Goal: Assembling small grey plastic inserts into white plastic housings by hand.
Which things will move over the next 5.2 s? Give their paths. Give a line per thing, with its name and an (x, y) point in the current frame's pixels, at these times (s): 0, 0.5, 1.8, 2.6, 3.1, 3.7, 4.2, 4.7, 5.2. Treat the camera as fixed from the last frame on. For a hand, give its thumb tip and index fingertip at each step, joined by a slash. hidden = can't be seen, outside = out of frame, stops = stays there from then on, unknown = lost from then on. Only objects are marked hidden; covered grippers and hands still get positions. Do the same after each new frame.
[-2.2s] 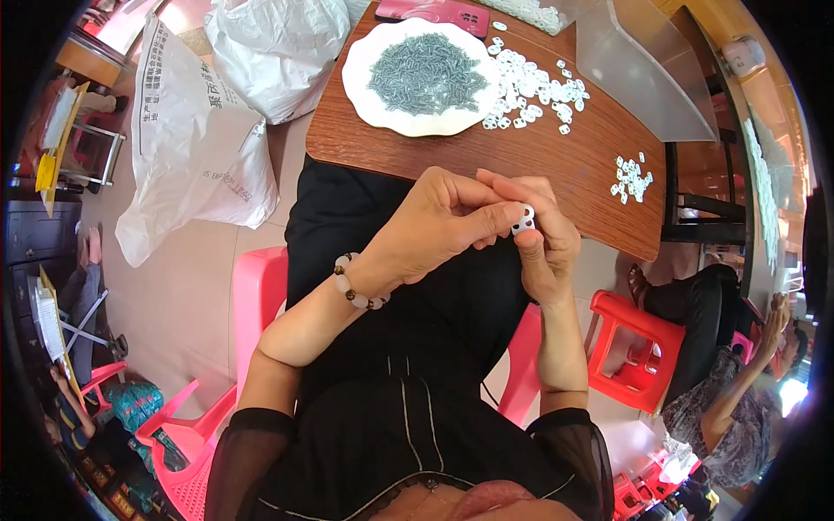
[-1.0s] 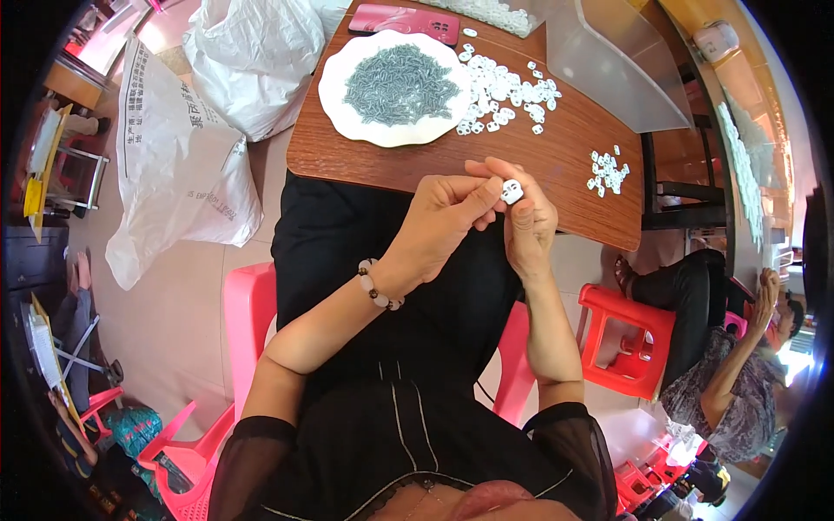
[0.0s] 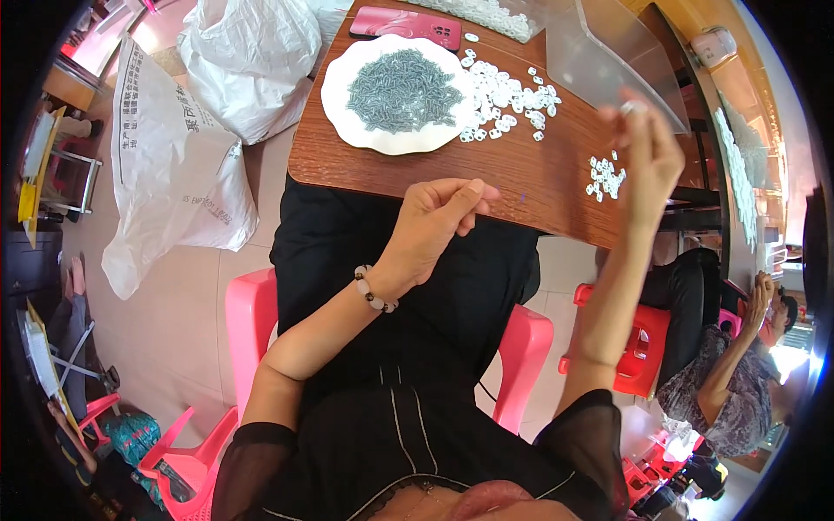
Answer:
small white plastic plunger: hidden hidden (533, 164) (503, 176) (482, 136) hidden hidden hidden (485, 190)
left hand: (478, 185)/(495, 197) (464, 188)/(479, 202) (454, 171)/(456, 166) (436, 106)/(430, 105) (435, 87)/(442, 94) (483, 166)/(483, 152) (476, 179)/(480, 183) (479, 186)/(482, 197) (468, 187)/(470, 190)
right hand: (636, 105)/(623, 91) (630, 74)/(629, 75) (538, 168)/(539, 167) (507, 184)/(510, 181) (489, 146)/(487, 141) (487, 187)/(484, 179) (494, 191)/(491, 190) (494, 193)/(495, 190) (495, 195)/(488, 184)

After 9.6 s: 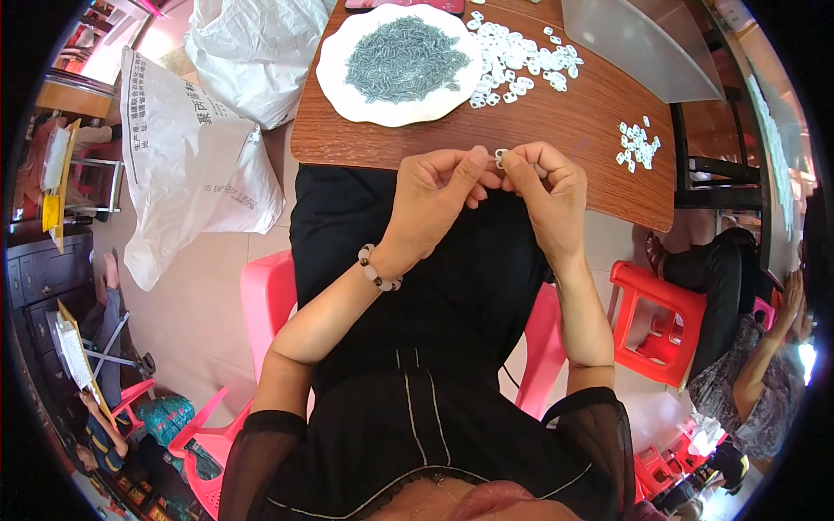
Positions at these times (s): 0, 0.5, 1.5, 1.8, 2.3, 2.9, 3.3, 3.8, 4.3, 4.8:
small white plastic plunger: (500, 158) (497, 159) (522, 149) (571, 137) (576, 137) (559, 140) (528, 149) (517, 151) stops
white two-hole plastic housing: hidden hidden hidden hidden hidden (520, 138) (511, 151) (485, 146) (488, 150) (487, 153)
small grey metal spring: hidden hidden (511, 148) (561, 134) (566, 134) (549, 137) (520, 149) (506, 149) (504, 154) (502, 155)
left hand: (482, 153)/(496, 168) (481, 158)/(487, 163) (477, 154)/(489, 152) (515, 104)/(513, 82) (524, 93)/(517, 80) (506, 129)/(519, 142) (496, 146)/(508, 143) (479, 151)/(486, 135) (483, 156)/(490, 139) (481, 159)/(490, 142)
right hand: (508, 158)/(504, 165) (507, 159)/(503, 166) (524, 152)/(519, 160) (579, 141)/(568, 145) (588, 139)/(576, 144) (571, 143)/(558, 152) (542, 149)/(528, 158) (526, 152)/(519, 158) stops

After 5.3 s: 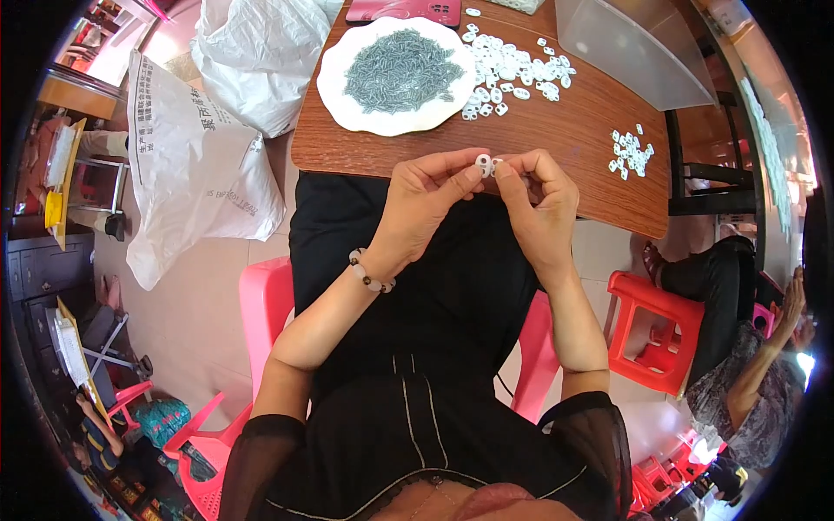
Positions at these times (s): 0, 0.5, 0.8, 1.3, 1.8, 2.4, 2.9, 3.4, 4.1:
small white plastic plunger: (496, 167) (493, 180) (498, 185) (508, 185) (508, 185) hidden hidden hidden hidden
white two-hole plastic housing: (483, 165) (486, 171) (491, 177) (499, 176) (503, 175) (507, 184) (511, 183) (520, 163) (533, 143)
left hand: (478, 172)/(486, 154) (478, 179)/(488, 150) (484, 183)/(483, 111) (483, 163)/(490, 147) (486, 172)/(497, 181) (493, 182)/(501, 187) (486, 182)/(500, 194) (502, 159)/(516, 174) (494, 149)/(507, 163)
right hand: (502, 166)/(503, 171) (496, 184)/(498, 165) (496, 188)/(486, 150) (510, 191)/(489, 163) (503, 193)/(491, 163) (504, 201)/(484, 171) (503, 195)/(486, 174) (531, 175)/(500, 137) (536, 145)/(520, 122)

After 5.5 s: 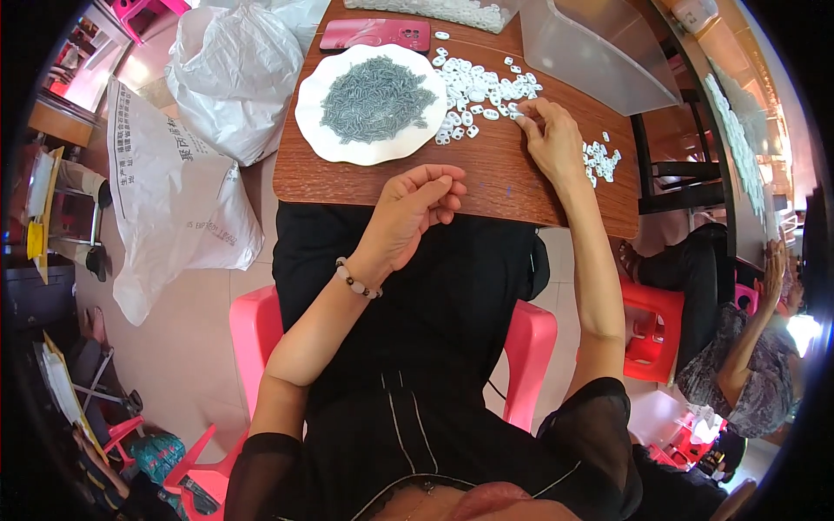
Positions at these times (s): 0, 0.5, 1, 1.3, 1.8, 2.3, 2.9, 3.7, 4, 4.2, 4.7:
white two-hole plastic housing: (517, 116) (508, 135) (486, 177) (492, 179) (496, 181) (479, 208) (494, 206) hidden hidden hidden hidden
white two-hole plastic housing: hidden hidden (476, 180) (476, 173) (486, 155) (486, 155) (486, 155) (486, 155) (486, 155) (486, 155) hidden
left hand: (447, 177)/(461, 175) (464, 178)/(472, 171) (469, 171)/(474, 175) (471, 168)/(473, 168) (490, 172)/(486, 171) (477, 206)/(475, 207) (482, 208)/(489, 218) (363, 118)/(359, 103) (372, 112)/(368, 108) (378, 109)/(373, 108) (377, 105)/(373, 103)
right hand: (526, 117)/(528, 107) (514, 141)/(514, 134) (488, 181)/(483, 173) (498, 174)/(489, 171) (503, 175)/(501, 166) (491, 198)/(489, 186) (496, 206)/(497, 199) (638, 452)/(632, 444) (628, 462)/(641, 445) (612, 275)/(587, 275) (471, 147)/(464, 149)

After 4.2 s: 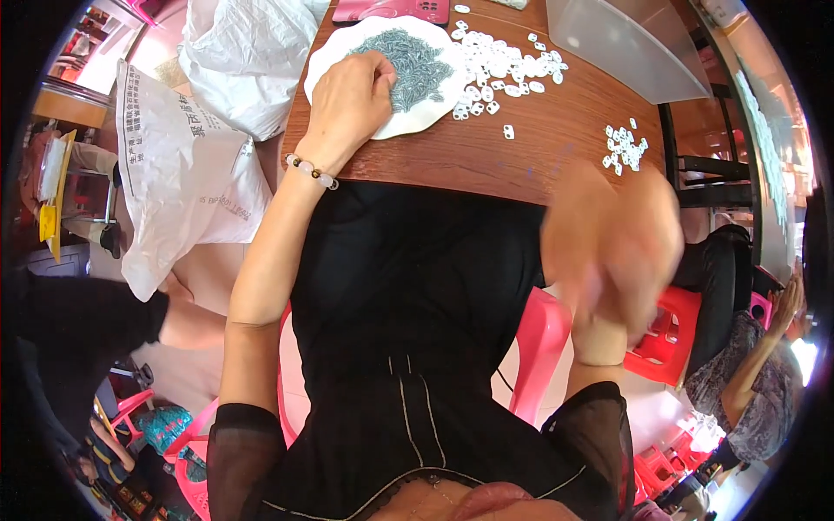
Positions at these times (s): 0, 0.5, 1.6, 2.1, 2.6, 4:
left hand: (391, 83)/(386, 82) (391, 79)/(386, 77) (400, 97)/(393, 91) (400, 74)/(398, 76) (395, 65)/(405, 66) (399, 75)/(396, 67)
right hand: (636, 278)/(608, 275) (488, 124)/(482, 126) (443, 97)/(443, 91) (438, 94)/(437, 87) (410, 83)/(410, 84) (422, 69)/(416, 71)

